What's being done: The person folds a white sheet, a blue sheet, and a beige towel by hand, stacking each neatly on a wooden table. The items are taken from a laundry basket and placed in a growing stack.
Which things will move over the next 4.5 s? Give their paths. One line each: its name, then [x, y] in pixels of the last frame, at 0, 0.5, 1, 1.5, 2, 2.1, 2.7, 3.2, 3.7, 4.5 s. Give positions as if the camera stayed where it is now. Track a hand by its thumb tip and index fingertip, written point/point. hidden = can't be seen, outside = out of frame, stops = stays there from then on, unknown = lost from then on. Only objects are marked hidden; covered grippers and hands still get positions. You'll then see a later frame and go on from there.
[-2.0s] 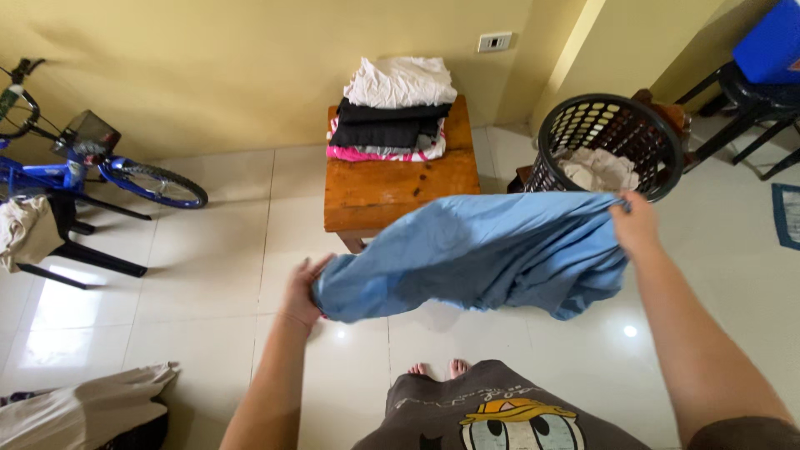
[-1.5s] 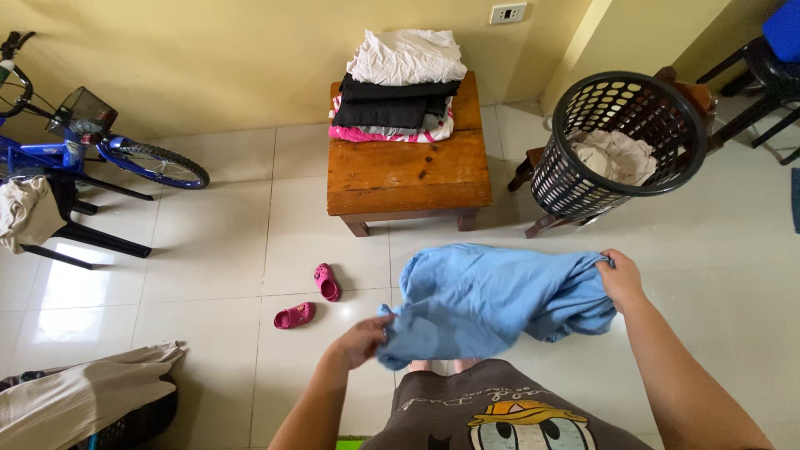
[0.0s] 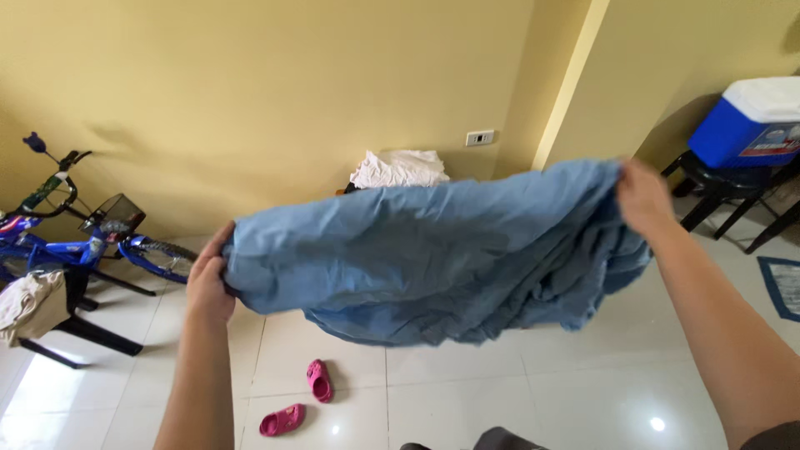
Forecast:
light blue sheet: [438, 256] [423, 304] [421, 341] [422, 351] [433, 354] [443, 365] [405, 332] [327, 318] [361, 334] [384, 321]
left hand: [224, 259]/[222, 226] [188, 308]/[188, 304] [173, 290]/[184, 294] [301, 280]/[308, 284] [454, 361]/[435, 330] [439, 355]/[436, 330] [356, 271]/[350, 251] [215, 251]/[225, 248] [351, 263]/[353, 249] [186, 283]/[197, 275]
right hand: [627, 177]/[626, 169] [580, 253]/[575, 246] [584, 263]/[570, 266] [558, 274]/[555, 276] [457, 332]/[456, 330] [453, 334]/[456, 325] [452, 360]/[446, 340] [532, 398]/[517, 397] [405, 361]/[396, 348] [543, 285]/[542, 264]

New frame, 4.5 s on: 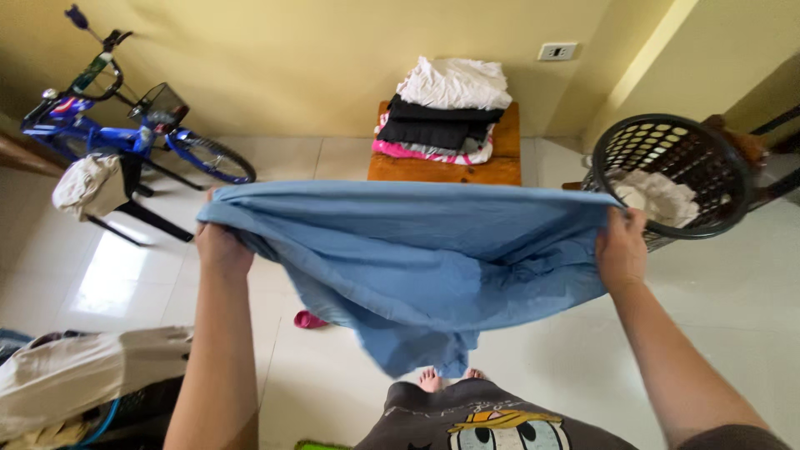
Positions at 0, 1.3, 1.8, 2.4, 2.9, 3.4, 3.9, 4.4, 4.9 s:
light blue sheet: [419, 260] [457, 273] [422, 300] [467, 289] [467, 296] [450, 280] [468, 254] [451, 259] [462, 271]
left hand: [213, 197]/[224, 191] [289, 235]/[297, 224] [266, 229]/[275, 217] [285, 292]/[295, 288] [287, 255]/[302, 261] [435, 249]/[414, 208] [440, 281]/[454, 249] [369, 235]/[380, 222] [390, 246]/[396, 229]
right hand: [602, 239]/[606, 216] [711, 258]/[710, 249] [673, 278]/[681, 273] [654, 281]/[650, 275] [674, 291]/[662, 281] [525, 236]/[519, 240] [498, 276]/[504, 233] [551, 227]/[540, 218] [559, 252]/[544, 245]

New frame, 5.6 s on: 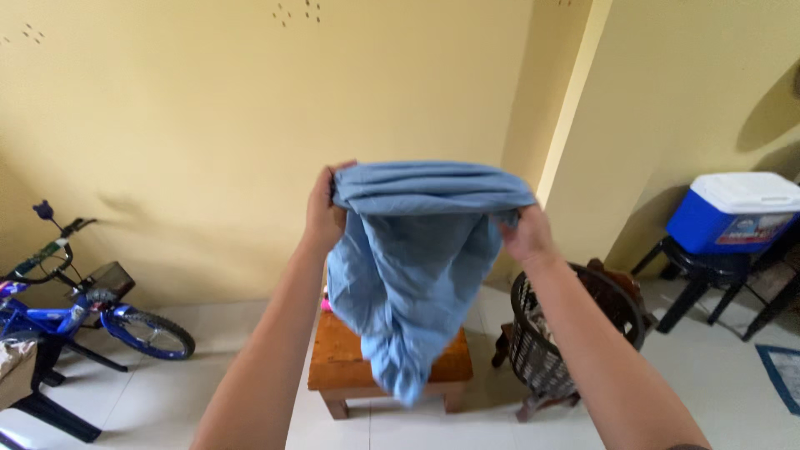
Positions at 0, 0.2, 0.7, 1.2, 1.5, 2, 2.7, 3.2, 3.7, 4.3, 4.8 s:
light blue sheet: [419, 256] [426, 217] [414, 289] [419, 316] [414, 307] [413, 308] [420, 315] [418, 256] [410, 331] [410, 328] [395, 236]
left hand: [350, 196]/[354, 173] [350, 184]/[352, 157] [358, 312]/[361, 293] [360, 335]/[366, 321] [369, 294]/[365, 283] [384, 322]/[359, 317] [412, 312]/[411, 313] [393, 284]/[393, 279] [381, 335]/[374, 340] [376, 326]/[377, 326] [371, 234]/[355, 226]
right hand: [515, 189]/[499, 181] [529, 183]/[515, 172] [483, 306]/[476, 301] [476, 327]/[471, 323] [461, 276]/[473, 265] [459, 310]/[475, 310] [447, 307]/[451, 316] [451, 278]/[446, 275] [443, 331]/[449, 333] [436, 320]/[435, 322] [429, 239]/[430, 241]

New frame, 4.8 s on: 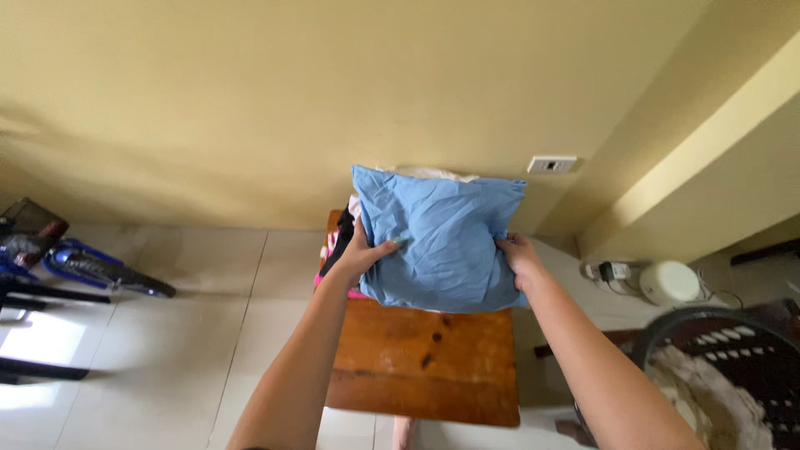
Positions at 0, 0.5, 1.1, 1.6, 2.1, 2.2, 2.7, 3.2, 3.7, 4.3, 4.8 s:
light blue sheet: [438, 241] [414, 205] [408, 203] [409, 213] [420, 229] stops
beige towel: [706, 400] [706, 400] [706, 400] [706, 400] [706, 400] [706, 400] [706, 400] [706, 400] [706, 400] [685, 390] [793, 398]
left hand: [394, 242]/[367, 211] [376, 197]/[362, 183] [420, 221]/[413, 195] [402, 221]/[383, 200] [359, 178]/[354, 166] [348, 161]/[345, 146] [390, 74]/[395, 54] [552, 295]/[559, 286] [648, 428]/[642, 415] [652, 429]/[648, 425] [762, 376]/[755, 357]
right hand: [496, 240]/[494, 238] [455, 207]/[472, 202] [451, 207]/[462, 193] [425, 234]/[430, 212] [486, 177]/[482, 176] [526, 159]/[516, 157] outside outside outside [777, 445]/[767, 444] [730, 402]/[728, 374]

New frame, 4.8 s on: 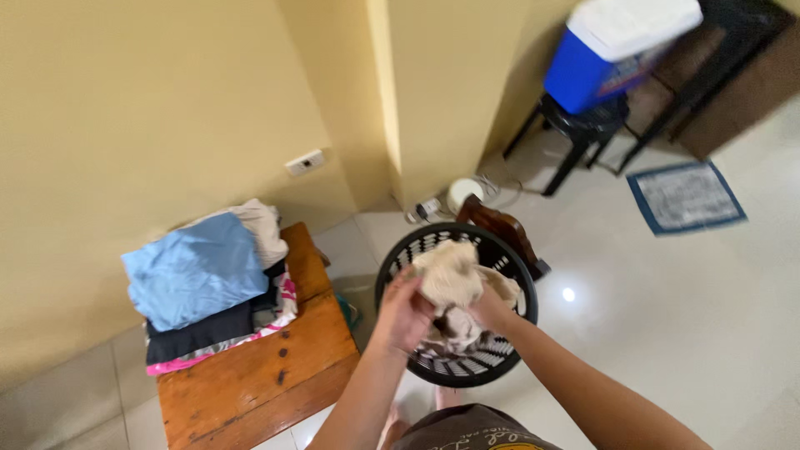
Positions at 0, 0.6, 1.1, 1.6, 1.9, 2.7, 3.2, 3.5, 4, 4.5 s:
beige towel: [452, 281] [288, 408] outside outside outside outside outside outside outside outside
left hand: [419, 278]/[423, 263] [230, 410]/[238, 377] outside outside outside outside outside outside outside outside
right hand: [454, 298]/[456, 275] [342, 326]/[295, 332] [331, 406]/[338, 391] outside outside outside outside outside outside outside

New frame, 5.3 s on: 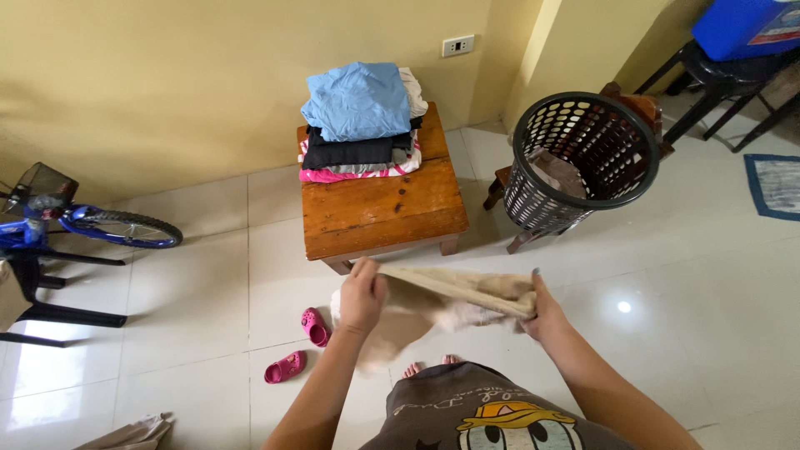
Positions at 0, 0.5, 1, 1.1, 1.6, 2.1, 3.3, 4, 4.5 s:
beige towel: [431, 304] [441, 337] [431, 325] [435, 319] [410, 285] [434, 272] [458, 296] [460, 278] [466, 287]
left hand: [380, 278]/[379, 272] [394, 310]/[382, 306] [307, 297]/[302, 290] [300, 307]/[298, 298] [283, 308]/[280, 305] [285, 320]/[282, 316] [432, 286]/[436, 279] [390, 334]/[392, 326] [332, 320]/[336, 314]
right hand: [535, 276]/[523, 287] [550, 332]/[558, 337] [576, 300]/[581, 293] [577, 285]/[578, 277] [580, 223]/[570, 222] [583, 206]/[582, 203] [486, 255]/[460, 237] [533, 211]/[500, 197] [587, 219]/[570, 217]

